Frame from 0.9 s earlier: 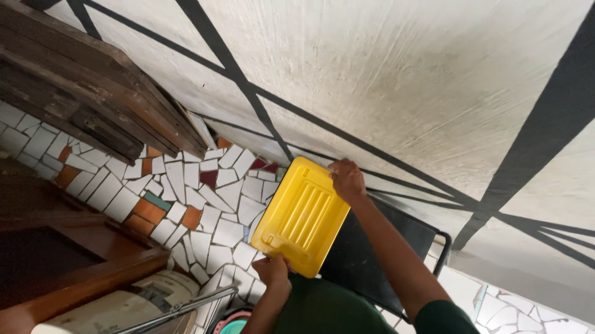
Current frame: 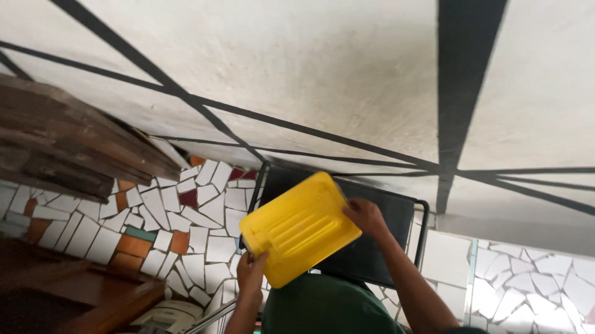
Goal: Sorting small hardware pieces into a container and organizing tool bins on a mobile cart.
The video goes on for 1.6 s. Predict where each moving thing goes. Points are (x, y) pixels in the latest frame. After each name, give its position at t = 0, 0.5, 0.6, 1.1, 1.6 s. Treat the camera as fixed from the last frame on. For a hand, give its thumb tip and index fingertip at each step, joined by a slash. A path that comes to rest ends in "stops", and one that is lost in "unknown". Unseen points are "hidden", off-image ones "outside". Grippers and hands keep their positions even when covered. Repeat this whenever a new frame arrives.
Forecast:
yellow lidded plastic container: (300, 229) (358, 231) (362, 232) (359, 234) (358, 235)
left hand: (267, 252)/(259, 248) (317, 225)/(314, 224) (323, 222)/(317, 221) (328, 227)/(316, 223) (319, 225)/(315, 222)
right hand: (345, 208)/(345, 209) (407, 249)/(405, 248) (408, 251)/(406, 251) (404, 250)/(404, 246) (408, 257)/(402, 256)

